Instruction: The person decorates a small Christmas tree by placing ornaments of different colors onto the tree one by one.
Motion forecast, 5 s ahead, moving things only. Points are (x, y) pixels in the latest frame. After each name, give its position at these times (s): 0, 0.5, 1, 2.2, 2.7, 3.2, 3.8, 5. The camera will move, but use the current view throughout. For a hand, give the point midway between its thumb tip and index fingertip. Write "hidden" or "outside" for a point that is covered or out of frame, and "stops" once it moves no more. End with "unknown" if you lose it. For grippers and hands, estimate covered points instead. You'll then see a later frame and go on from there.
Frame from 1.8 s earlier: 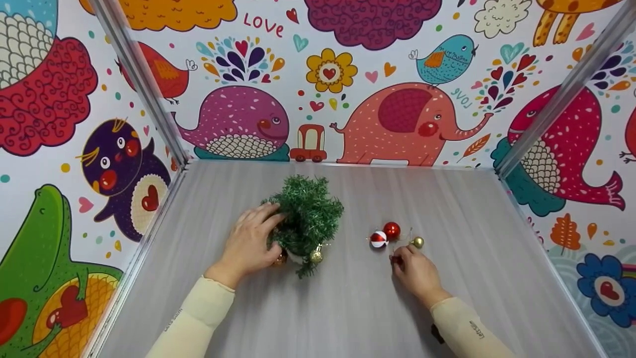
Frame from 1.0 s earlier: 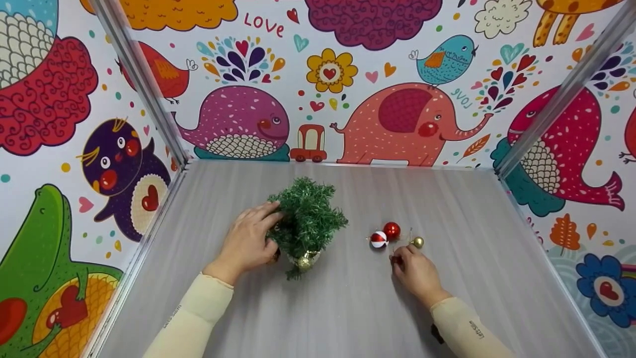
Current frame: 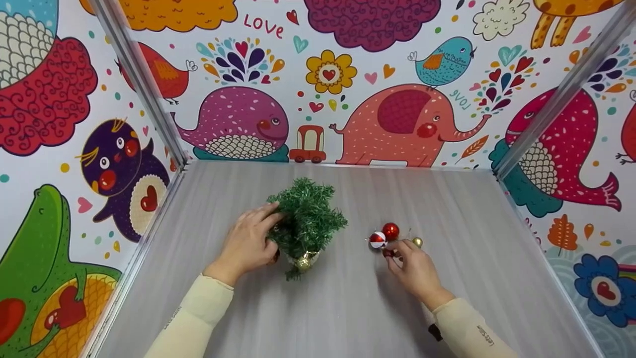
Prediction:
small dark red ball ornament: (388, 253) (367, 251) (354, 254) (339, 253) (339, 255) (336, 261) (329, 258) (330, 254)
left hand: (276, 231) (276, 231) (277, 231) (326, 251) (323, 249) (321, 247) (326, 246) (329, 244)
right hand: (387, 259) (368, 257) (355, 260) (341, 260) (342, 261) (338, 265) (341, 259) (331, 253)

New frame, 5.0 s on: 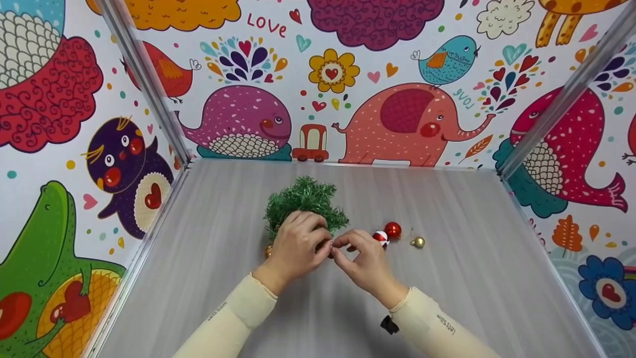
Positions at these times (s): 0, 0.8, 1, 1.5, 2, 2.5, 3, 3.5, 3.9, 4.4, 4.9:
left hand: (330, 242) (328, 237) (327, 236) (322, 236) (321, 237) (324, 239) (319, 238) stops
right hand: (332, 252) (337, 241) (335, 239) (331, 240) (331, 247) (331, 247) (345, 252) (366, 265) (376, 269) (383, 251) (376, 246)

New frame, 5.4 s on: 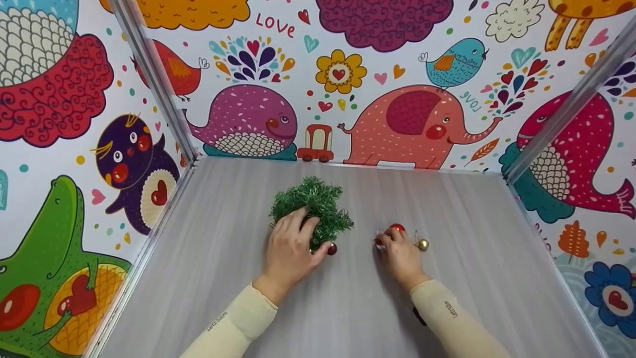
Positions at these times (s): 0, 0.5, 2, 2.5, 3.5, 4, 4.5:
small dark red ball ornament: (332, 249) (332, 249) (319, 254) (320, 254) (315, 255) (305, 256) (300, 256)
left hand: (324, 234) (322, 234) (310, 237) (313, 238) (307, 238) (298, 236) (294, 235)

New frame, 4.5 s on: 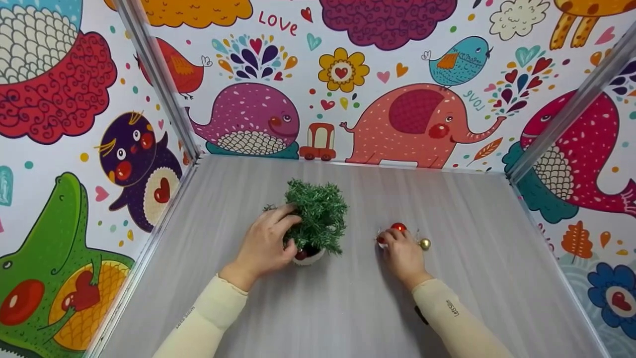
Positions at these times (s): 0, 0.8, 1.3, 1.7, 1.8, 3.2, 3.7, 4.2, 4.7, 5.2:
red and white striped ball ornament: (383, 241) (383, 241) (382, 241) (373, 245) (371, 247) (345, 259) (337, 264) (334, 266) stops
left hand: (295, 233) (294, 233) (293, 232) (293, 232) (293, 232) (300, 237) (316, 253) (316, 259) (316, 256) (321, 257)
right hand: (384, 245) (386, 244) (383, 247) (373, 252) (372, 253) (348, 267) (339, 272) stops

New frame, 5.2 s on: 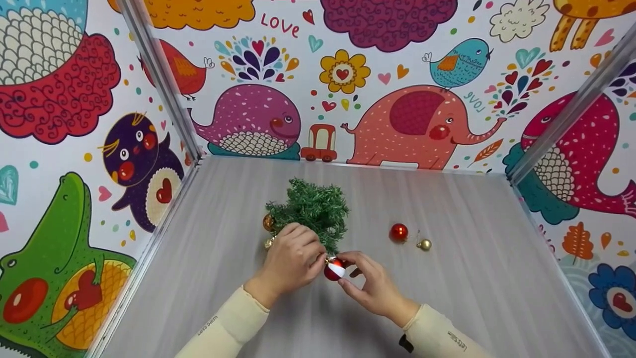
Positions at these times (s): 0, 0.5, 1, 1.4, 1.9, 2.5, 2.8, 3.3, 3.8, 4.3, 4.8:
red and white striped ball ornament: (334, 268) (318, 269) (320, 273) (322, 273) (327, 261) (329, 258) (328, 257) stops
left hand: (323, 257) (322, 259) (321, 258) (323, 258) (320, 249) (322, 242) (321, 239) (321, 241) (321, 246) (322, 248) (314, 240)
right hand: (338, 273) (337, 273) (329, 266) (329, 264) (334, 254) (333, 247) (332, 244) (330, 249) (331, 253) (334, 253) (346, 257)

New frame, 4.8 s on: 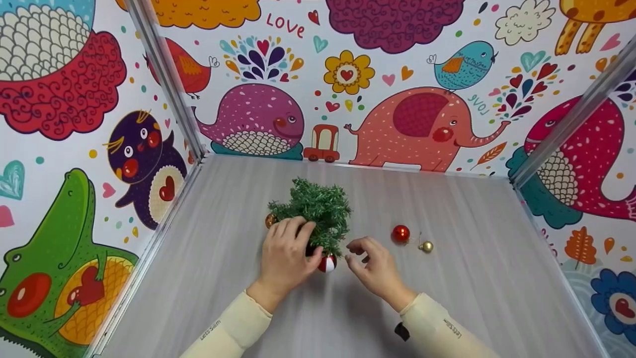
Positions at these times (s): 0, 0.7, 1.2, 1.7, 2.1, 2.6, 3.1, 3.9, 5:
red and white striped ball ornament: (327, 262) (327, 262) (327, 262) (327, 262) (327, 262) (324, 263) (315, 265) (302, 265) (302, 265)
left hand: (316, 240) (315, 241) (317, 241) (317, 240) (318, 241) (314, 240) (306, 242) (296, 239) (297, 239)
right hand: (347, 257) (359, 263) (381, 263) (426, 248) (426, 250) (426, 250) (426, 250) (425, 250) (413, 249)

